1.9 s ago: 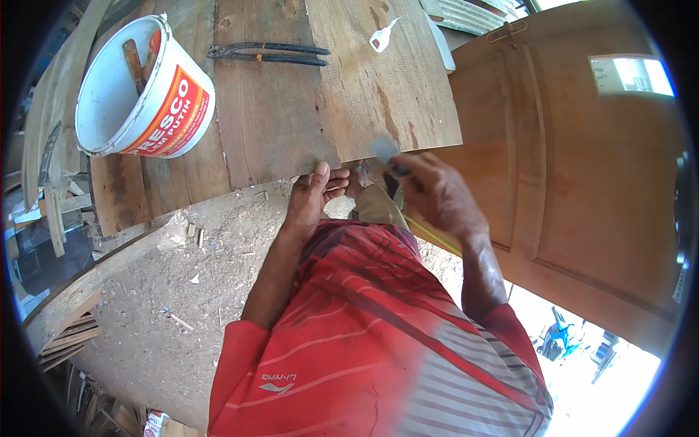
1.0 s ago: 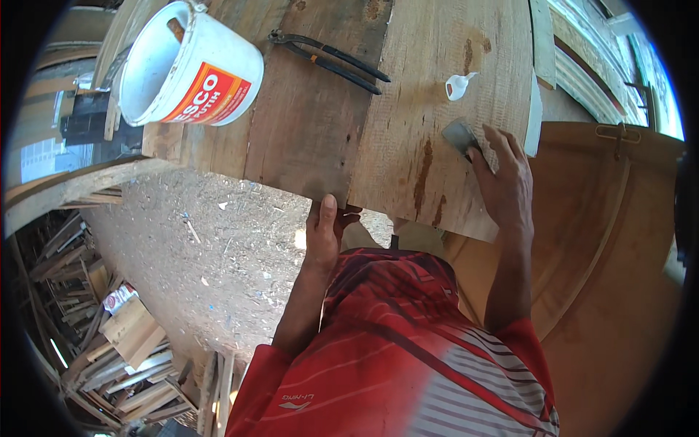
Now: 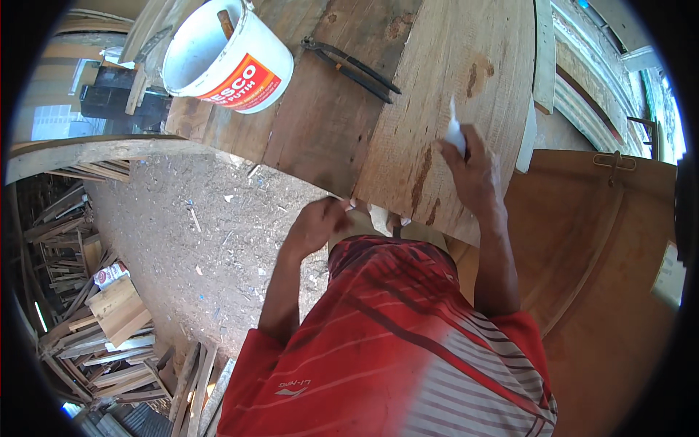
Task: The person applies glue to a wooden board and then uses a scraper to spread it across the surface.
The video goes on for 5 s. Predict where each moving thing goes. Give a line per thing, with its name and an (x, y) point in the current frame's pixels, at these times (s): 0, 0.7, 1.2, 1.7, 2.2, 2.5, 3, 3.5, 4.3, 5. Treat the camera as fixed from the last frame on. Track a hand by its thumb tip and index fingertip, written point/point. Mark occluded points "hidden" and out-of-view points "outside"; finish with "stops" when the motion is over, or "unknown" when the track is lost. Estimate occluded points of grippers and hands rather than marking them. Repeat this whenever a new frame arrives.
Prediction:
small white glue bottle with thin nozzle: (454, 135) (464, 172) (438, 145) (419, 174) (404, 184) (403, 186) (402, 186) (400, 187) (402, 184) (405, 182)
left hand: (347, 197)/(344, 205) (352, 81)/(341, 65) (319, 144)/(314, 132) stops
right hand: (443, 141)/(454, 134) (470, 178)/(458, 159) (452, 146)/(448, 133) (427, 170)/(426, 165) (409, 181)/(412, 178) (408, 183)/(411, 179) (406, 185)/(410, 179) (405, 185)/(408, 180) (406, 183)/(411, 179) (411, 179)/(413, 176)

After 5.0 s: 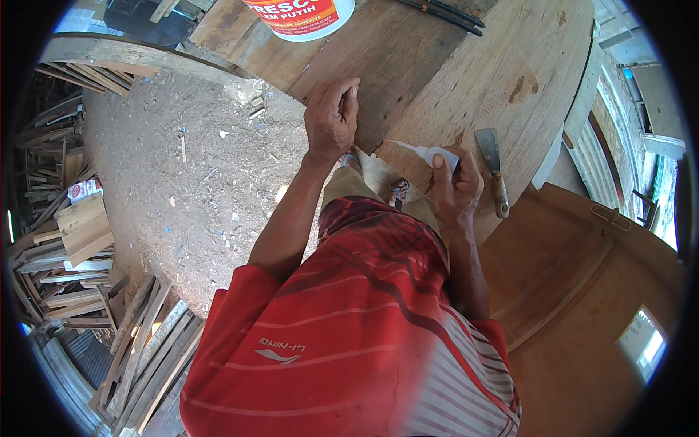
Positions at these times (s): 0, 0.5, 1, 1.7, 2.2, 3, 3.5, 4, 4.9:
small white glue bottle with thin nozzle: (435, 156) (443, 146) (439, 145) (439, 147) (442, 145) (445, 143) (444, 142) (445, 140) (448, 135)
right hand: (438, 156)/(439, 154) (446, 145)/(447, 144) (440, 144)/(442, 143) (440, 145)/(443, 144) (444, 145)/(446, 143) (446, 143)/(449, 141) (446, 143)/(448, 141) (448, 139)/(451, 139) (451, 136)/(454, 135)

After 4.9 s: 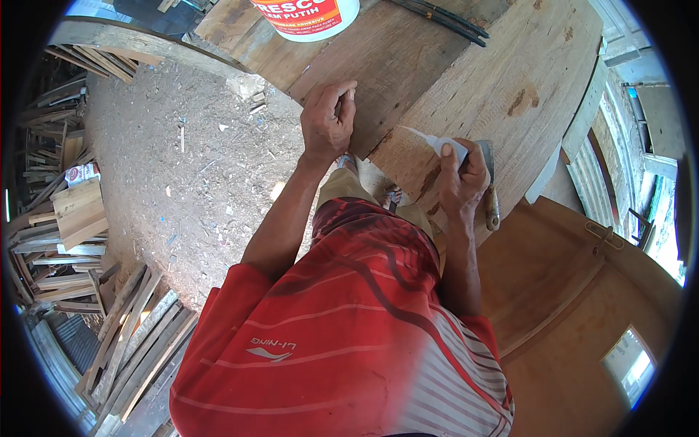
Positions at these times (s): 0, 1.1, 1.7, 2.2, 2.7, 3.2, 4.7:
right hand: (446, 146)/(449, 146) (446, 145)/(448, 143) (452, 141)/(454, 141) (451, 142)/(454, 140) (454, 139)/(456, 138) stops

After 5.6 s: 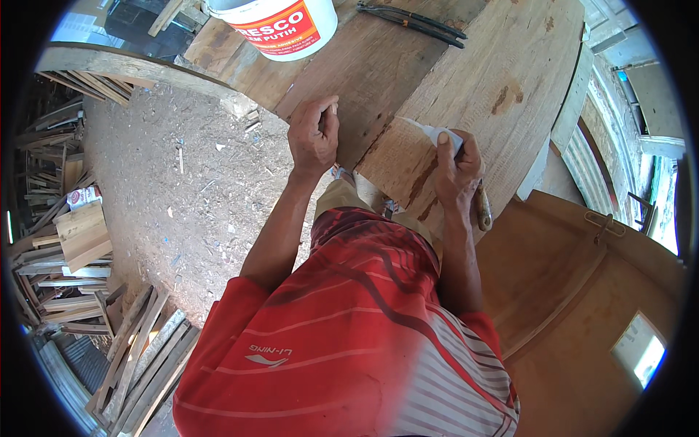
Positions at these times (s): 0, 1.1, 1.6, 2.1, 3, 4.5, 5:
small white glue bottle with thin nozzle: (440, 137) (442, 135) (444, 133) (444, 132) (449, 127) (417, 173) (436, 177)
left hand: (333, 107)/(334, 99) (332, 107)/(334, 100) (332, 107)/(333, 100) (333, 108)/(335, 100) (332, 108)/(334, 100) (339, 145)/(348, 142) (334, 144)/(352, 137)
right hand: (443, 136)/(445, 136) (445, 134)/(446, 135) (448, 131)/(447, 132) (449, 131)/(448, 132) (452, 124)/(451, 127) (420, 174)/(421, 170) (441, 176)/(437, 174)

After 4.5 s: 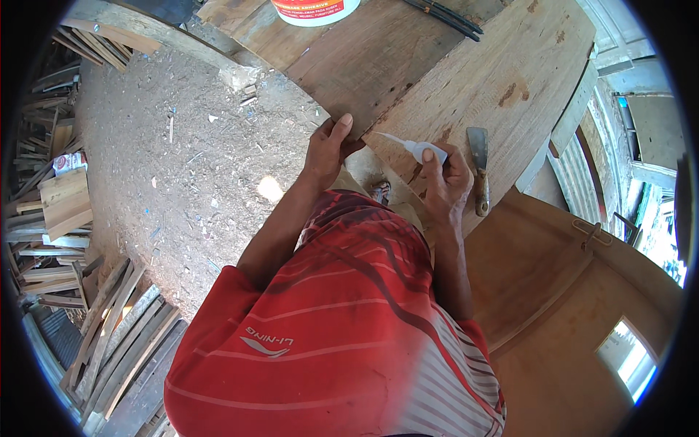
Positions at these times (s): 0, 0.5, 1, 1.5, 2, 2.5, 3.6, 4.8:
small white glue bottle with thin nozzle: (423, 151) (444, 157) (473, 165) (463, 161) (382, 111) (352, 68) (345, 54) (382, 59)
left hand: (345, 115)/(353, 115) (341, 113)/(358, 110) (344, 117)/(362, 115) (343, 135)/(350, 145) (372, 128)/(382, 111) (357, 90)/(356, 86) (344, 63)/(337, 56) (399, 78)/(390, 58)
right hand: (426, 151)/(426, 149) (447, 155)/(442, 154) (478, 170)/(474, 162) (457, 174)/(463, 163) (380, 135)/(383, 126) (420, 65)/(436, 52) (464, 129)/(472, 112) outside

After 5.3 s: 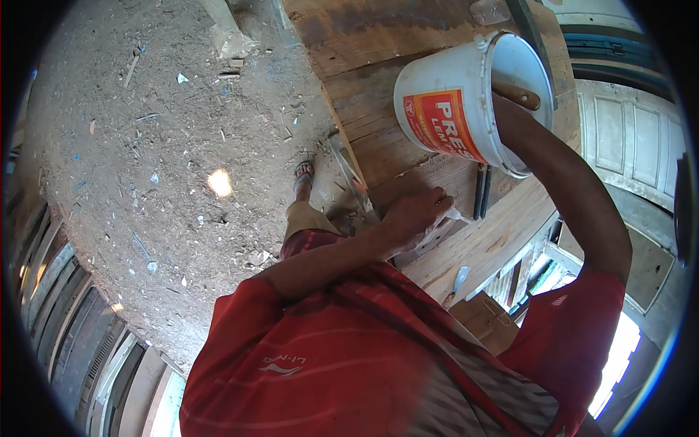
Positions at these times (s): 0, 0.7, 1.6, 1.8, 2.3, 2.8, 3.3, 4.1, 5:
metal scraper with wooden handle: (457, 286) (457, 286) (457, 286) (457, 286) (457, 286) (457, 286) (457, 286) (482, 260) (514, 205)
left hand: (446, 222)/(450, 203) (447, 223)/(450, 205) (440, 215)/(442, 198) (439, 213)/(444, 195) (361, 227)/(349, 213) (365, 194)/(335, 172) stops
right hand: (436, 96)/(432, 96) (431, 84)/(428, 85) (468, 83)/(464, 83) (544, 111)/(543, 110) (513, 233)/(513, 230) (500, 210)/(499, 208) (513, 196)/(512, 194) (471, 276)/(484, 262) (514, 214)/(512, 201)

